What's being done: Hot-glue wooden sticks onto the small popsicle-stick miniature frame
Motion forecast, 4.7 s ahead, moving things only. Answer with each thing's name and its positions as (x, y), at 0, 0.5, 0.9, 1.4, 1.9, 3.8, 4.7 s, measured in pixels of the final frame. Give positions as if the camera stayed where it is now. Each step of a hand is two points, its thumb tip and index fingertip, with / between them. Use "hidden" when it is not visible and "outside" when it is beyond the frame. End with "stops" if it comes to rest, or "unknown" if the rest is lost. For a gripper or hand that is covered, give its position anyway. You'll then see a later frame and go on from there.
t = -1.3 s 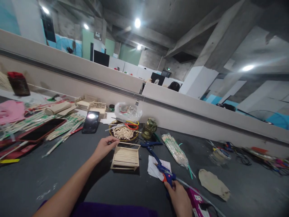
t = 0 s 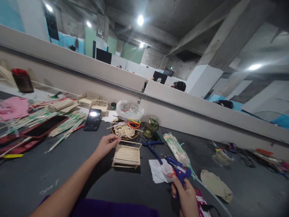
blue hot glue gun: (179, 169) (156, 150) (156, 150) (155, 151) (153, 151) stops
right hand: (173, 174)/(171, 174) (154, 156)/(152, 157) (156, 159)/(153, 161) (154, 159)/(153, 165) (154, 160)/(153, 166) (154, 159)/(153, 164) (154, 159)/(152, 162)

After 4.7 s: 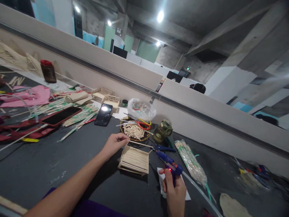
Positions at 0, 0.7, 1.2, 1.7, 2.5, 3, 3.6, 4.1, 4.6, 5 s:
blue hot glue gun: (170, 163) (174, 164) (173, 164) (173, 164) (171, 164) (168, 164) (147, 153) (144, 151) stops
long thin wooden stick: (141, 144) (141, 145) (141, 146) (141, 146) (141, 145) (141, 145) (135, 143) stops
right hand: (167, 170)/(162, 172) (170, 169)/(164, 169) (170, 169)/(163, 170) (169, 169)/(164, 171) (167, 169)/(162, 171) (164, 170)/(158, 172) (144, 160)/(141, 161) (141, 157)/(139, 158) (140, 156)/(139, 154) (141, 157)/(140, 153)

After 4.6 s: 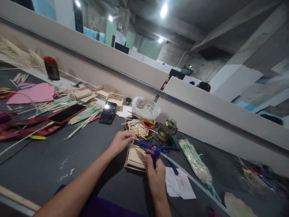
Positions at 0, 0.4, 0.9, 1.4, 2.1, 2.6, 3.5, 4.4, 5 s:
blue hot glue gun: (151, 149) (151, 149) (152, 150) (154, 150) (156, 151) (156, 151) (161, 155) (152, 148) (196, 178)
left hand: (136, 138)/(137, 140) (135, 138)/(137, 140) (136, 138)/(137, 140) (133, 136)/(135, 137) (138, 148)/(140, 142) (138, 146)/(139, 142) (127, 143)/(134, 134) (127, 139)/(131, 132) (131, 134)/(131, 131)

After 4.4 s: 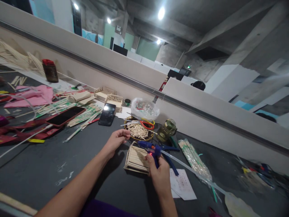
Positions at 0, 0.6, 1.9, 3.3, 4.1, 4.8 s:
blue hot glue gun: (152, 149) (195, 179) (182, 188) stops
left hand: (127, 140)/(131, 133) (131, 135)/(131, 133) (134, 132)/(135, 135) (138, 136)/(136, 136) (137, 136)/(136, 135) (137, 144)/(136, 140)
right hand: (150, 154)/(147, 153) (190, 183)/(192, 191) (147, 151)/(147, 145) (149, 151)/(147, 145) (146, 154)/(149, 142) (146, 154)/(149, 143)

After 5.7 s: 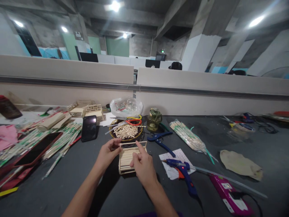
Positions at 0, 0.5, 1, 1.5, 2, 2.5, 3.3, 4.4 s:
miniature wooden stick frame: (129, 159) (132, 159) (130, 156) (133, 143) (144, 153) (142, 156) stops
long thin wooden stick: (133, 143) (133, 143) (129, 140) (120, 129) (136, 145) (134, 146) (134, 141) (134, 141)
left hand: (123, 148)/(122, 142) (125, 152)/(124, 150) (123, 147)/(124, 147) (125, 145)/(123, 146) (134, 165)/(136, 156) (127, 155)/(126, 156) (122, 139)/(124, 139) (146, 156)/(145, 159)
right hand: (135, 153)/(137, 140) (145, 149)/(145, 141) (148, 150)/(145, 150) (144, 149)/(141, 146) (151, 151)/(149, 144) (151, 153)/(149, 149) (152, 148)/(150, 147) (149, 154)/(145, 153)

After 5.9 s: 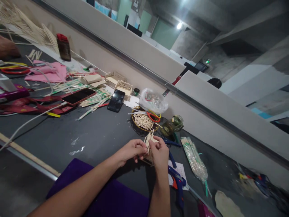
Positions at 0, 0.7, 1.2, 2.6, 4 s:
miniature wooden stick frame: (149, 148) (149, 148) (149, 148) (152, 148) (155, 148)
left hand: (150, 151)/(147, 150) (151, 152)/(148, 150) (150, 153)/(148, 150) (142, 158)/(144, 148) (145, 157)/(146, 155)
right hand: (150, 140)/(152, 138) (151, 140)/(151, 137) (151, 140)/(151, 137) (164, 162)/(161, 156) (163, 162)/(163, 157)

